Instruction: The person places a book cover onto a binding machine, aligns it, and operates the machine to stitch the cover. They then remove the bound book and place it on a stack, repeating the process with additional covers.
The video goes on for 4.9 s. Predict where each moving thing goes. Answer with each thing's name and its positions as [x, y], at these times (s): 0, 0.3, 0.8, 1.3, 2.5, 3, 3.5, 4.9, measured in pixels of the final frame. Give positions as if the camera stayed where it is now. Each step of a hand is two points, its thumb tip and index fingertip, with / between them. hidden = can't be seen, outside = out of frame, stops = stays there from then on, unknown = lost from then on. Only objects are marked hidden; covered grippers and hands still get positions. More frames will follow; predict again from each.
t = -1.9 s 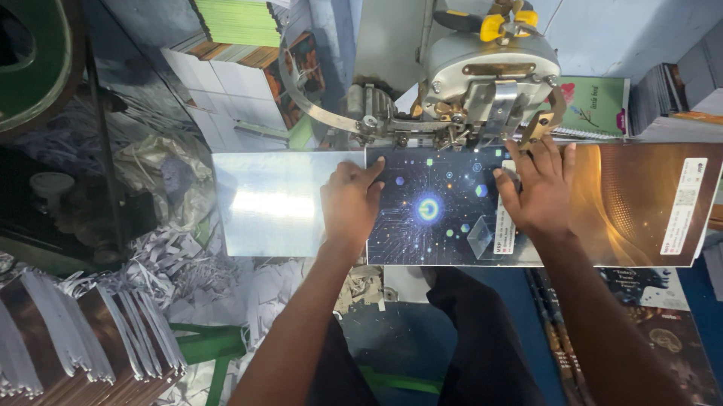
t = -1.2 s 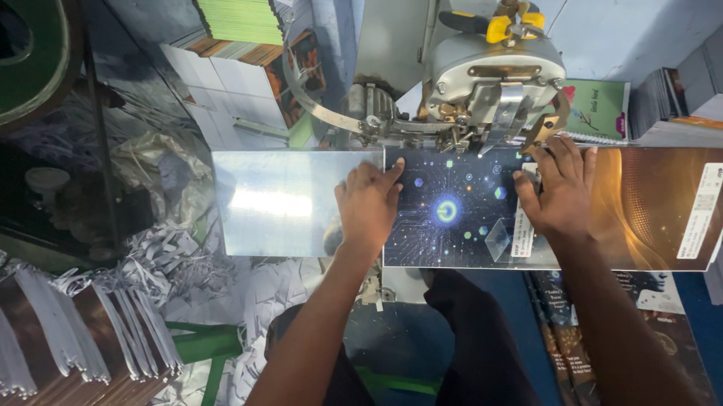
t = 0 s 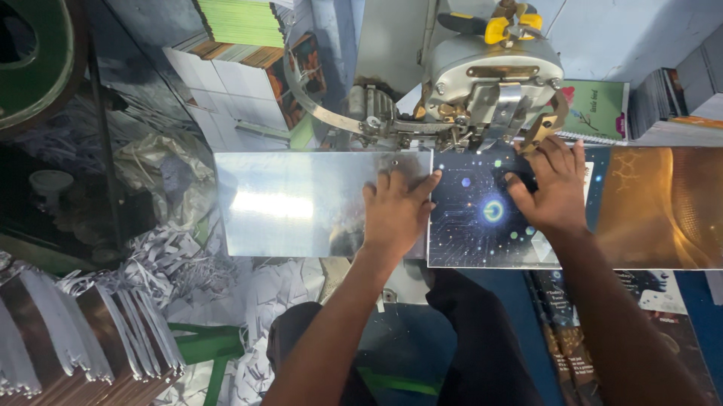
long blue and brown booklet: [599, 208] [602, 208] [615, 217] [667, 219] hidden outside [507, 385] [507, 385]
left hand: [430, 205]/[439, 175] [432, 204]/[441, 174] [435, 209]/[442, 180] [435, 214]/[431, 174] [425, 217]/[423, 174] [425, 220]/[423, 175] [427, 218]/[425, 175] [306, 219]/[306, 209]
right hand: [508, 184]/[519, 147] [510, 181]/[525, 151] [580, 197]/[565, 145] [618, 196]/[608, 144] outside [613, 390]/[622, 361] [665, 304]/[667, 299] [411, 204]/[412, 168]

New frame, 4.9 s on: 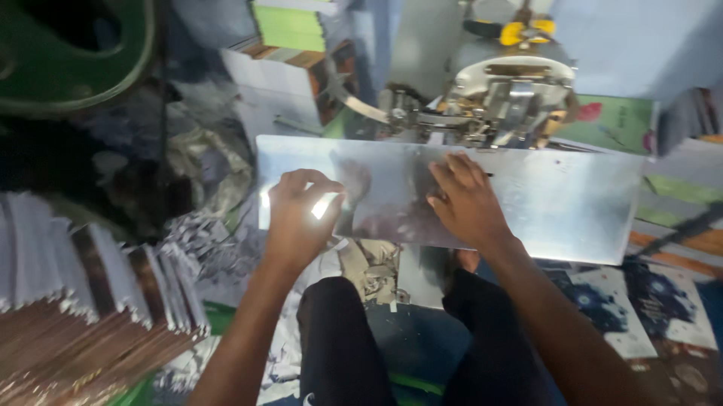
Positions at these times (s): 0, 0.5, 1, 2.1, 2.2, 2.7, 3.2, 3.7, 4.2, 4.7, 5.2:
long blue and brown booklet: hidden outside outside outside outside outside outside outside [25, 233] [159, 214] [202, 207]
left hand: [338, 203]/[339, 194] [170, 217]/[164, 208] [1, 271]/outside [130, 234]/[100, 216] [158, 233]/[129, 210] [227, 237]/[201, 205] [121, 135]/[110, 127] [127, 130]/[112, 122] [177, 131]/[157, 121] [132, 144]/[90, 146] [18, 133]/outside
right hand: [433, 200]/[435, 166] [426, 201]/[435, 163] [423, 202]/[433, 165] [259, 230]/[256, 194] [230, 208]/[226, 196] [203, 178]/[196, 180] [249, 181]/[234, 171] [265, 188]/[267, 156] [283, 213]/[280, 211] [382, 218]/[373, 218] [420, 225]/[410, 220]

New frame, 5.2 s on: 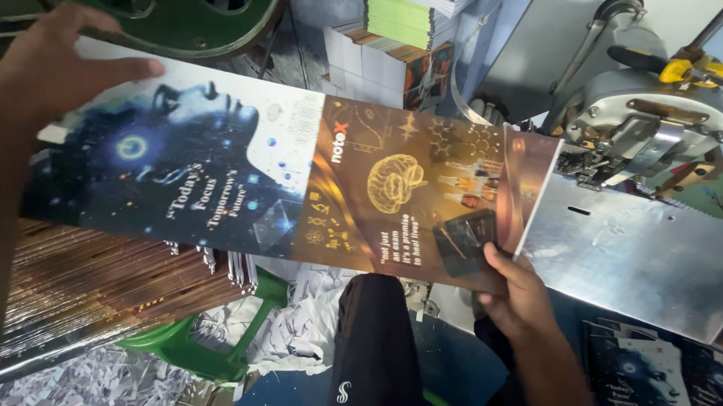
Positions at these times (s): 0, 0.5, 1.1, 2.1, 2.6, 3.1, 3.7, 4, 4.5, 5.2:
long blue and brown booklet: [310, 180] [364, 192] [349, 217] [243, 110] [297, 142] [340, 166] [404, 189] [426, 197] [431, 200] [435, 204]
left hand: [151, 79]/[101, 26] [108, 95]/[141, 82] [160, 93]/[172, 79] [103, 14]/outside [149, 47]/[155, 30] [222, 90]/[230, 87] [288, 114]/[295, 105] [311, 121]/[319, 113] [317, 126]/[324, 119] [322, 130]/[324, 120]
right hand: [490, 246]/[479, 239] [539, 283]/[520, 285] [591, 280]/[547, 292] [443, 208]/[431, 209] [458, 171]/[448, 166] [484, 185]/[490, 201] [558, 200]/[568, 216] [587, 212]/[626, 214] [591, 215]/[608, 187] [609, 215]/[612, 192]

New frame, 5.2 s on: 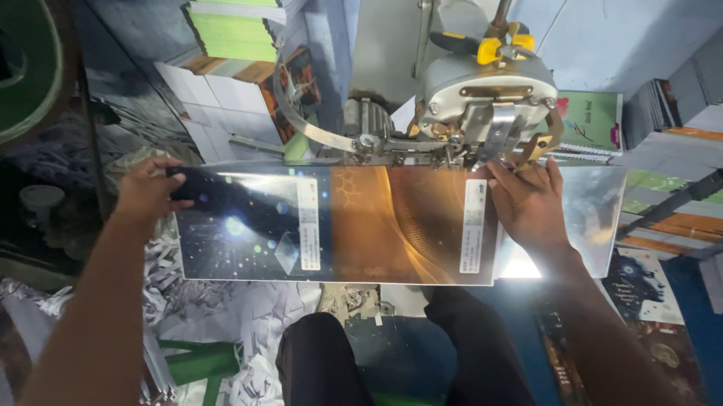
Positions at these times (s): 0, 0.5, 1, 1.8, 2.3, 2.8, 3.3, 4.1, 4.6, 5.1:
long blue and brown booklet: [332, 224] [363, 224] [390, 225] [417, 223] [434, 222] [447, 221] [477, 222] [500, 224] [536, 223] [549, 225]
left hand: [182, 178]/[181, 166] [211, 179]/[207, 163] [240, 185]/[232, 165] [269, 184]/[261, 162] [285, 184]/[277, 160] [294, 189]/[288, 179] [323, 198]/[325, 181] [344, 199]/[348, 182] [378, 202]/[385, 182] [387, 200]/[396, 180]
right hand: [495, 186]/[492, 162] [526, 182]/[527, 161] [552, 178]/[551, 160] [586, 181]/[580, 163] [603, 181]/[599, 161] [548, 182]/[563, 161] [496, 189]/[505, 155] [501, 184]/[521, 160] [498, 197]/[511, 163] [510, 198]/[522, 164]

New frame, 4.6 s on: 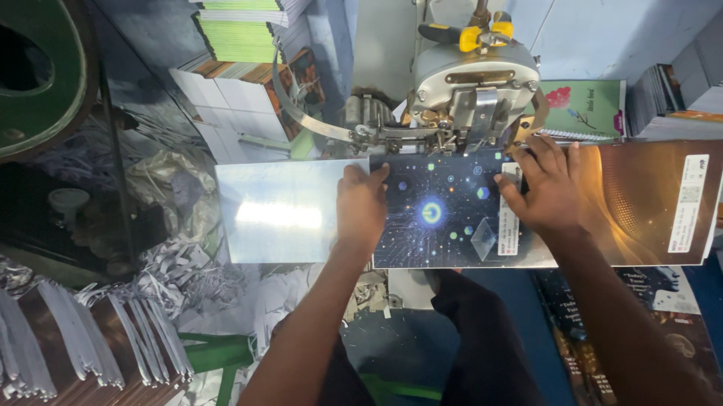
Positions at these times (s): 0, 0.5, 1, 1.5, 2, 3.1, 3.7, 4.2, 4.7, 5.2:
long blue and brown booklet: [535, 206] [546, 208] [559, 209] [577, 208] [591, 205] [627, 213] outside outside outside [697, 353]
left hand: [380, 187]/[387, 167] [389, 185]/[398, 165] [402, 185]/[410, 165] [419, 193]/[423, 168] [430, 201]/[435, 170] [435, 208]/[429, 172] [436, 211]/[427, 174] [435, 212]/[426, 175] stops
right hand: [498, 182]/[512, 148] [511, 183]/[523, 149] [474, 181]/[482, 145] [490, 183]/[499, 145] [507, 182]/[518, 148] [607, 193]/[608, 146] outside outside outside [618, 356]/[622, 350]

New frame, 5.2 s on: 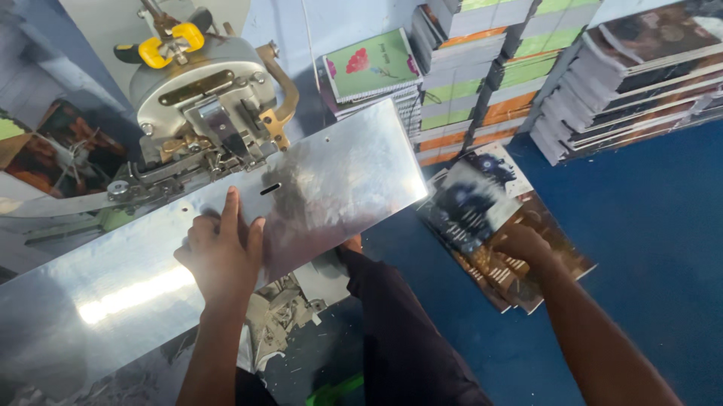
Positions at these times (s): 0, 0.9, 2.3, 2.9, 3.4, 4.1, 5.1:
long blue and brown booklet: [514, 223] [478, 227] [478, 227] hidden hidden hidden hidden
left hand: [260, 224]/[232, 192] [260, 227]/[229, 191] outside outside outside outside outside
right hand: [488, 247]/[490, 240] [483, 164]/[490, 167] [237, 200]/[251, 196] [237, 202]/[247, 198] [244, 209]/[252, 205] [165, 246]/[172, 237] outside

